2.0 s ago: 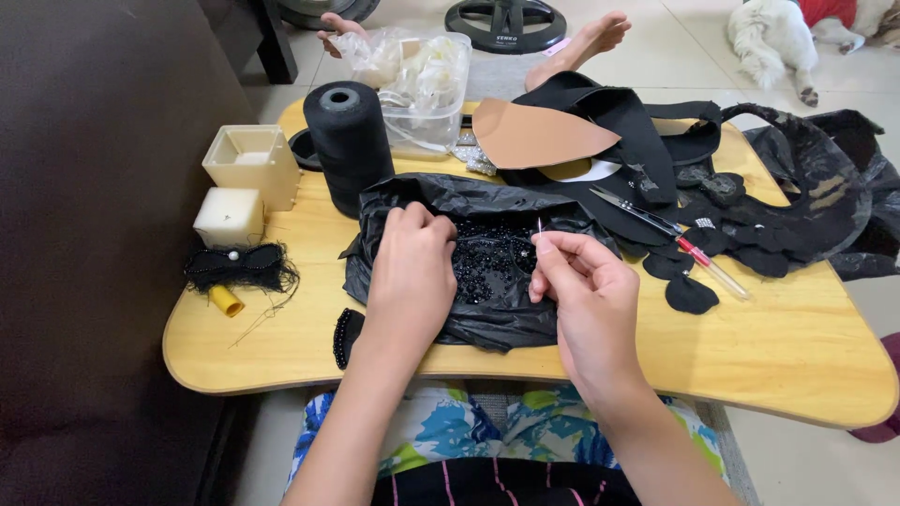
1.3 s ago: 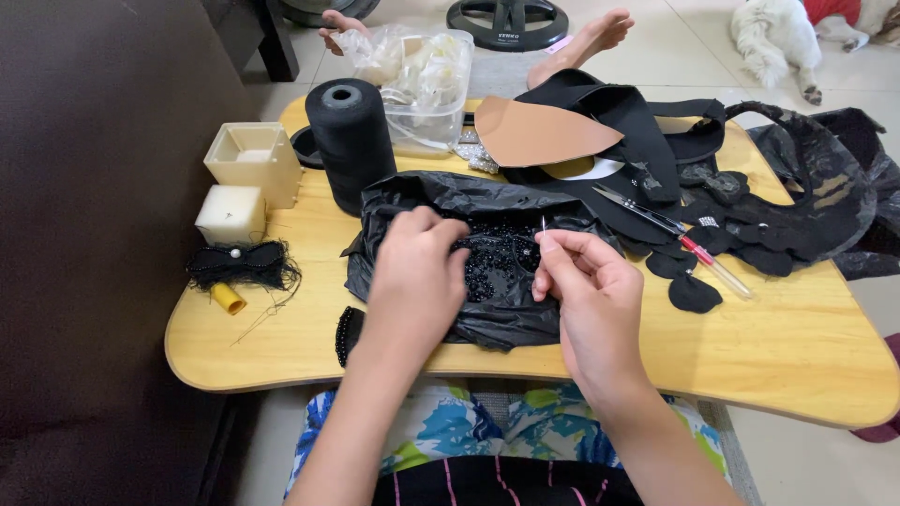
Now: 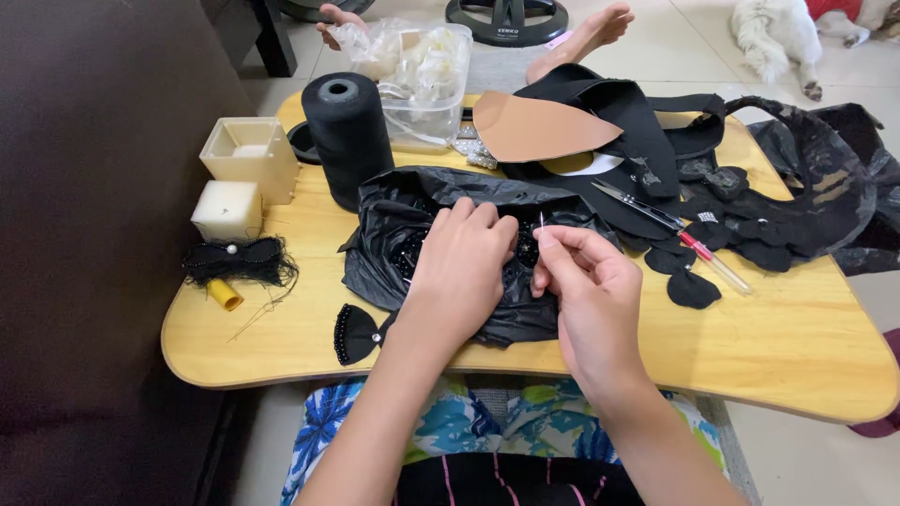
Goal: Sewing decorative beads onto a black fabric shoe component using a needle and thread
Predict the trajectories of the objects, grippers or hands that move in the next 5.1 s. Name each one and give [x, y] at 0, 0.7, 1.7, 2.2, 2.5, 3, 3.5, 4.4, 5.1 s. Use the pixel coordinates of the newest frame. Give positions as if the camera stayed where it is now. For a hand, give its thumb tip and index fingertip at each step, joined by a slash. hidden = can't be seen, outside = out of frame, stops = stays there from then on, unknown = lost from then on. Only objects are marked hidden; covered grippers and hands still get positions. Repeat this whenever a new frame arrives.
threaded sewing needle: [541, 221] [540, 221] [505, 240] [493, 244] stops
left hand: [508, 250]/[501, 248] [488, 265]/[500, 239] [502, 242]/[484, 230] [490, 234]/[474, 222] [489, 233]/[475, 223] [483, 231]/[473, 219] [482, 231]/[473, 215] [484, 235]/[469, 215] [485, 235]/[476, 217]
right hand: [541, 238]/[536, 232] [541, 238]/[536, 231] [517, 257]/[505, 247] stops

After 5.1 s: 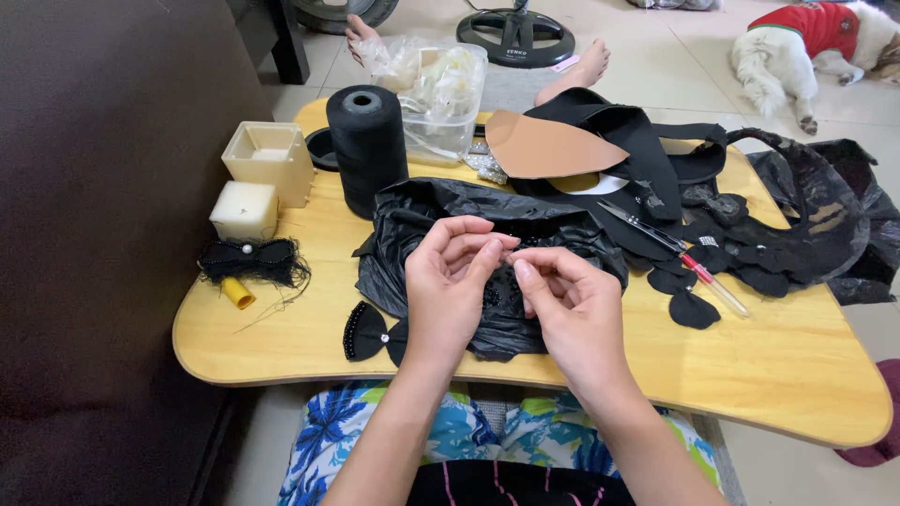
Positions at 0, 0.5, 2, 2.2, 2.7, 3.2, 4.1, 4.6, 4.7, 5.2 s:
threaded sewing needle: [506, 254] [507, 254] hidden hidden hidden hidden hidden hidden hidden [528, 260]
left hand: [498, 244]/[491, 226] [500, 243]/[492, 226] [511, 252]/[489, 225] [511, 252]/[489, 223] [507, 245]/[497, 224] [519, 255]/[507, 229] [518, 263]/[513, 227] [516, 268]/[510, 226] stops
right hand: [523, 269]/[512, 259] [523, 269]/[511, 261] [520, 265]/[515, 257] [520, 264]/[514, 258] [521, 264]/[517, 261] [522, 258]/[535, 258] [521, 258]/[538, 255] [515, 260]/[519, 242] [520, 257]/[520, 240] [542, 243]/[539, 239]

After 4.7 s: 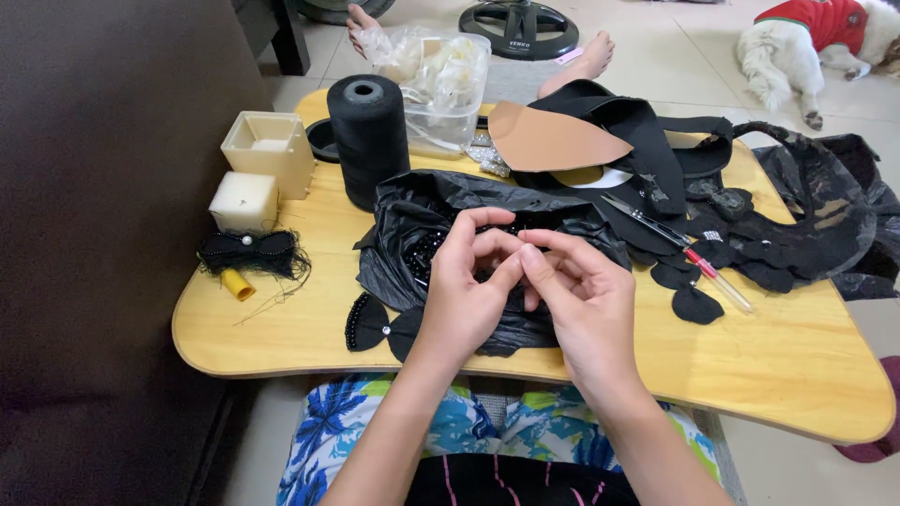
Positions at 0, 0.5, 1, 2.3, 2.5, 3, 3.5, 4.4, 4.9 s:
black beaded fabric bow: [384, 329] [384, 329] [440, 309] [500, 267] [507, 276] [562, 254] [549, 233] [474, 231] [485, 252]
threaded sewing needle: hidden [532, 255] [641, 188] [537, 299] [529, 307] [546, 290] [546, 287] [544, 297] hidden
left hand: [522, 261]/[517, 219] [517, 264]/[510, 218] [458, 258]/[464, 221] [529, 285]/[533, 242] [512, 301]/[522, 231] [460, 200]/[473, 194] [536, 210]/[549, 241] [485, 237]/[487, 245] [493, 256]/[499, 272]
right hand: [524, 252]/[524, 234] [546, 238]/[544, 233] [645, 197]/[630, 204] [537, 243]/[526, 263] [519, 279]/[521, 291] [567, 234]/[565, 240] [562, 211]/[552, 225] [520, 246]/[518, 232] [540, 274]/[535, 269]

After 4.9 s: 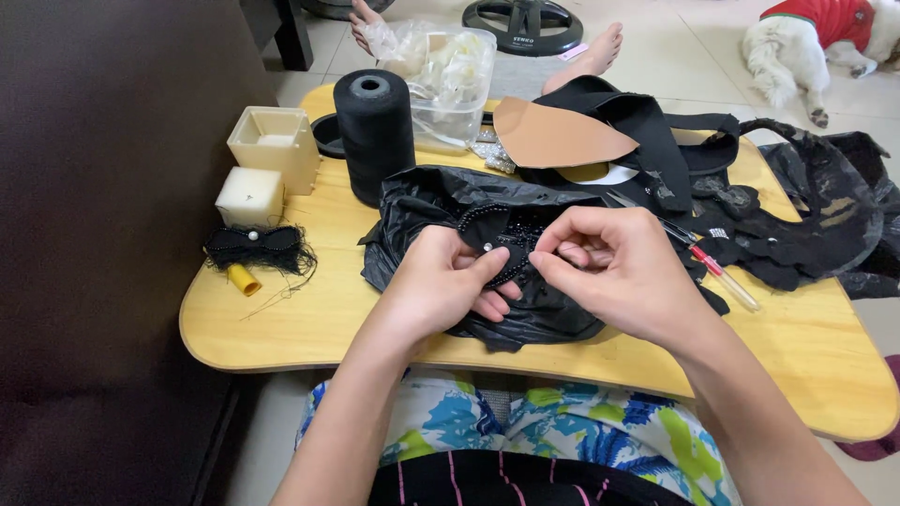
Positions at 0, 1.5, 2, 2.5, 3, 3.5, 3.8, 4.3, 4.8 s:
black beaded fabric bow: [489, 246] [499, 252] [497, 261] [498, 265] [492, 264] [471, 261] [469, 264] [471, 263] [426, 248]
threaded sewing needle: hidden [554, 286] [530, 265] [526, 262] [513, 261] [500, 256] [492, 262] [490, 261] [509, 237]
left hand: [496, 251]/[502, 266] [532, 275]/[523, 278] [530, 284]/[523, 289] [532, 283]/[527, 296] [525, 280]/[522, 299] [501, 277]/[500, 297] [501, 282]/[497, 302] [502, 284]/[499, 304] [463, 252]/[465, 278]
right hand: [544, 269]/[539, 264] [538, 254]/[530, 254] [546, 279]/[541, 274] [545, 281]/[545, 275] [541, 268]/[535, 264] [530, 263]/[521, 254] [521, 268]/[515, 254] [518, 268]/[515, 260] [540, 244]/[536, 244]

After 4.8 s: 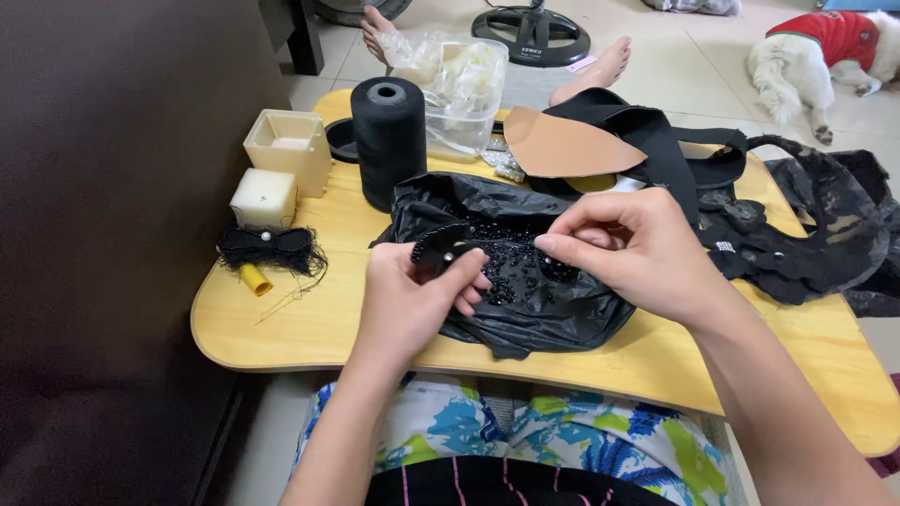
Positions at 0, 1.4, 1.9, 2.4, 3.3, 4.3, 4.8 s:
black beaded fabric bow: [442, 252] [443, 270] [467, 266] [463, 262] [472, 273] [456, 271] [436, 260]
threaded sewing needle: [523, 243] [647, 163] hidden hidden [494, 288] [521, 249] [517, 246]
left hand: [477, 257]/[479, 282] [472, 290]/[477, 301] [496, 294]/[491, 306] [490, 292]/[482, 303] [499, 310]/[493, 310] [483, 301]/[480, 303] [469, 284]/[463, 290]
right hand: [554, 251]/[550, 251] [634, 172]/[626, 184] [502, 268]/[509, 252] [494, 291]/[489, 276] [508, 298]/[508, 295] [535, 248]/[526, 240] [537, 242]/[528, 244]

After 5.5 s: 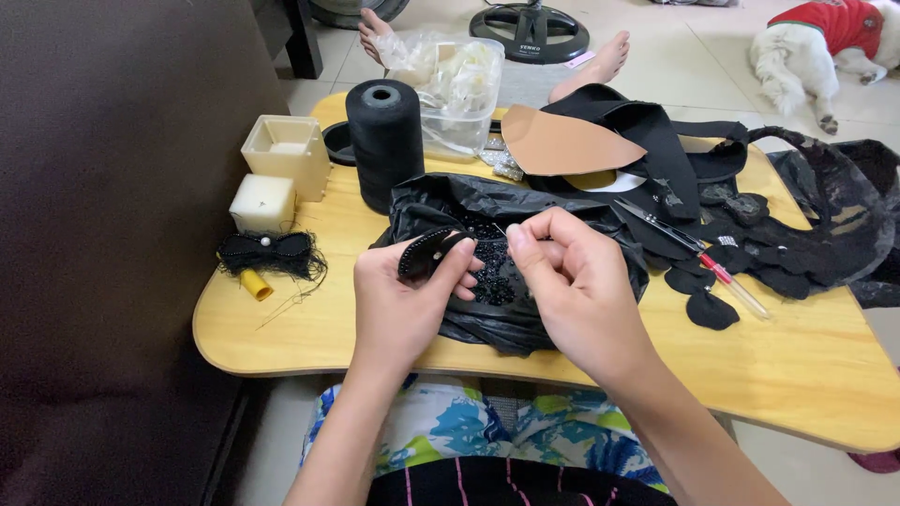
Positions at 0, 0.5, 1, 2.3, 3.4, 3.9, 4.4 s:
black beaded fabric bow: [433, 254] [438, 259] [442, 258] [476, 277] [461, 270] [468, 272] [439, 258]
threaded sewing needle: [501, 231] [483, 250] [485, 252] [489, 249] [491, 252] [489, 247] hidden
left hand: [465, 245]/[472, 260] [470, 247]/[476, 255] [471, 249]/[479, 245] [476, 268]/[493, 245] [469, 270]/[484, 243] [479, 265]/[488, 243] [476, 250]/[484, 245]
right hand: [521, 235]/[507, 253] [499, 265]/[488, 271] [502, 268]/[489, 270] [505, 260]/[491, 265] [503, 266]/[492, 274] [507, 261]/[491, 266] [489, 258]/[481, 260]

